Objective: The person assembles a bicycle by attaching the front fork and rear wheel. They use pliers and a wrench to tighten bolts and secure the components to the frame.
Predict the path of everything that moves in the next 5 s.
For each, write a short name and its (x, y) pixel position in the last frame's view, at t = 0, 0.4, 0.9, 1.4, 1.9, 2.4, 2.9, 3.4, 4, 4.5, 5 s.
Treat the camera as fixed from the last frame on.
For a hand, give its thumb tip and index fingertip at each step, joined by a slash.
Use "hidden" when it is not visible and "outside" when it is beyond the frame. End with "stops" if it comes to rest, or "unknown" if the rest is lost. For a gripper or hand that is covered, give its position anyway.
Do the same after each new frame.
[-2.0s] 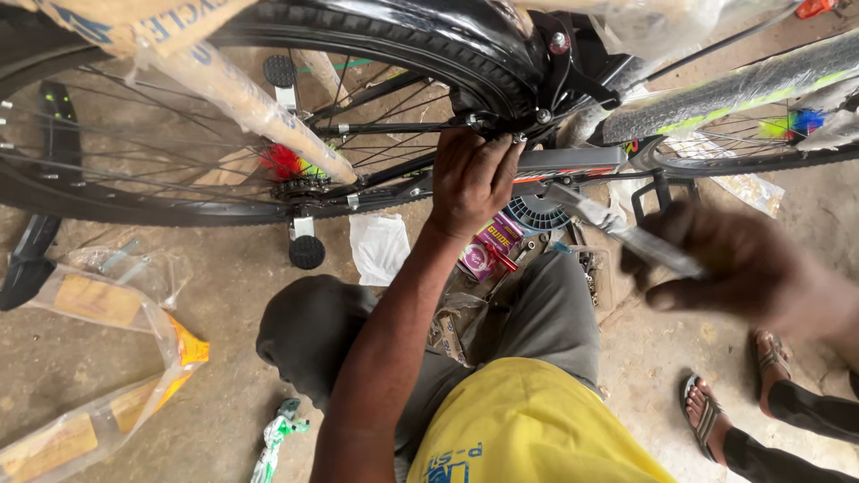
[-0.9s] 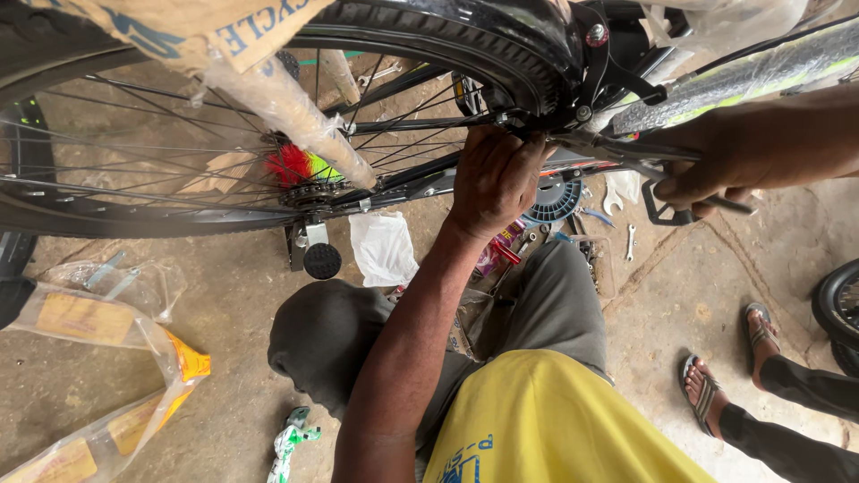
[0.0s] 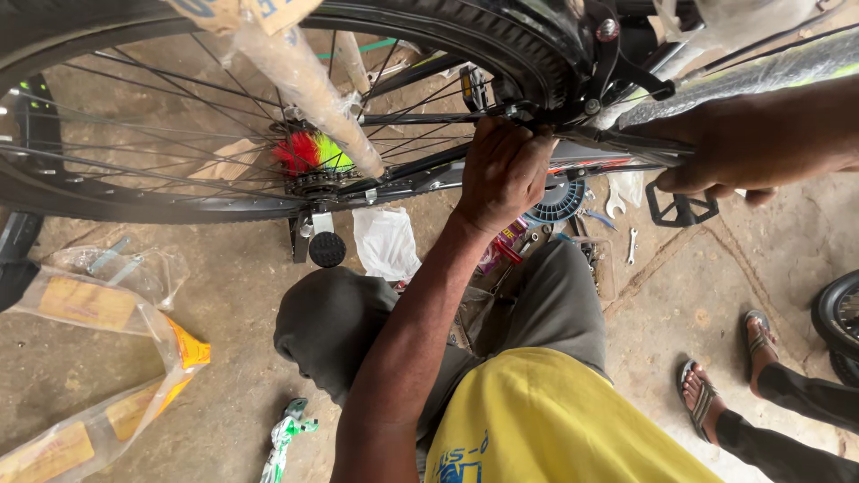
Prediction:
silver metal pliers: (624, 144) (630, 140) (614, 144) (494, 269) (511, 274) (482, 196) (492, 186) (495, 174) stops
left hand: (548, 137)/(550, 140) (542, 147)/(548, 140) (539, 153)/(535, 149) (496, 254)/(509, 238) (511, 265)/(523, 208) (493, 184)/(493, 152) (498, 172)/(496, 144) (516, 159)/(509, 130) (512, 161)/(510, 125) (506, 158)/(505, 123) (510, 168)/(506, 133)
right hand: (665, 189)/(635, 143) (684, 173)/(660, 137) (663, 173)/(643, 138) (540, 280)/(535, 264) (524, 273)/(519, 253) (562, 160)/(571, 142) (554, 157)/(553, 131) (560, 133)/(572, 127) (546, 137)/(573, 131) (545, 180)/(565, 150) (528, 182)/(545, 146)

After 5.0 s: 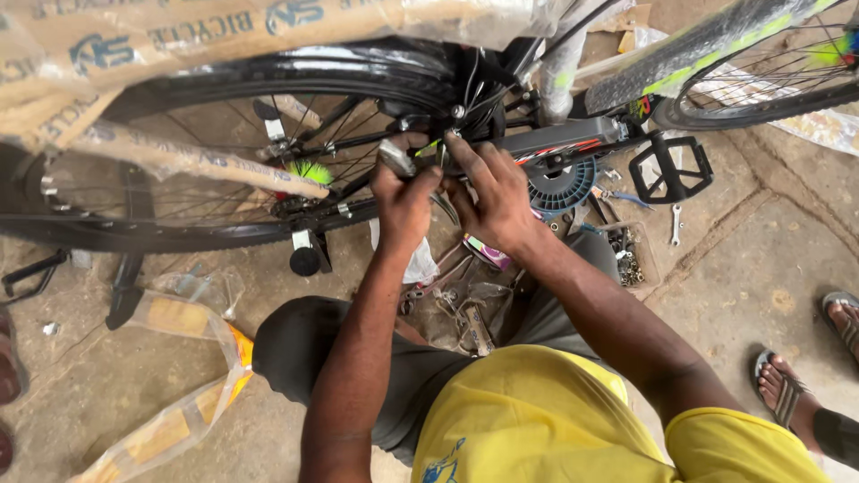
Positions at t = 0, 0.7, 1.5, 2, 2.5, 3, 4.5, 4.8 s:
silver metal pliers: (419, 180) (396, 228) (412, 194) (412, 187) (424, 187) (416, 187) (432, 203) (425, 206)
left hand: (435, 176)/(425, 145) (395, 253)/(391, 257) (401, 188)/(407, 214) (414, 206)/(403, 212) (423, 245)/(390, 182) (403, 216)/(404, 252) (444, 158)/(422, 176) (447, 160)/(426, 173)
right hand: (452, 186)/(455, 152) (427, 198)/(414, 199) (448, 156)/(433, 159) (450, 153)/(435, 161) (454, 150)/(420, 157) (446, 150)/(413, 154) (430, 188)/(408, 181) (424, 207)/(402, 186)

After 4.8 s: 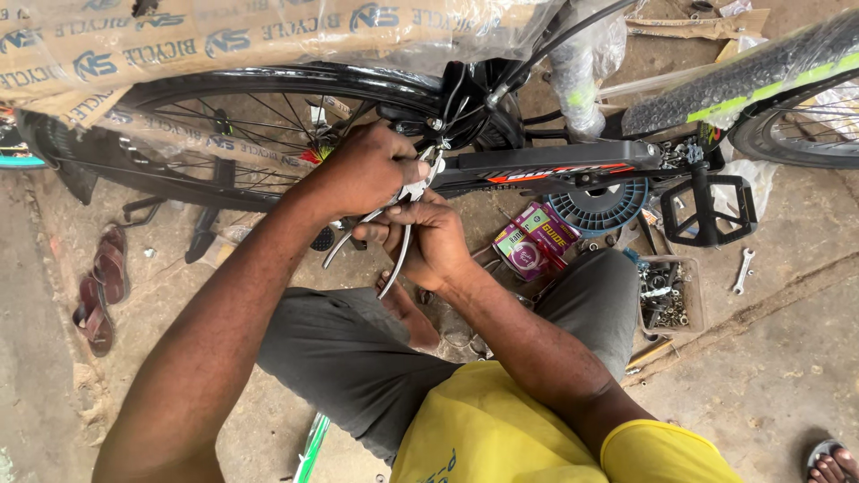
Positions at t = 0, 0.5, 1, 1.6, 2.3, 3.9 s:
silver metal pliers: (400, 208) (408, 205) (401, 204) (414, 205) (449, 229) (473, 340)
black bicycle in protective wrapping: (486, 121) (486, 121) (486, 121) (486, 121) (486, 121) (490, 182)
left hand: (427, 168)/(411, 177) (429, 158)/(406, 174) (425, 158)/(402, 176) (433, 159)/(408, 168) (433, 164)/(410, 145) (439, 174)/(410, 160)
right hand: (397, 209)/(381, 186) (383, 239)/(351, 216) (388, 263)/(347, 212) (401, 248)/(382, 233) (449, 289)/(420, 275) unknown

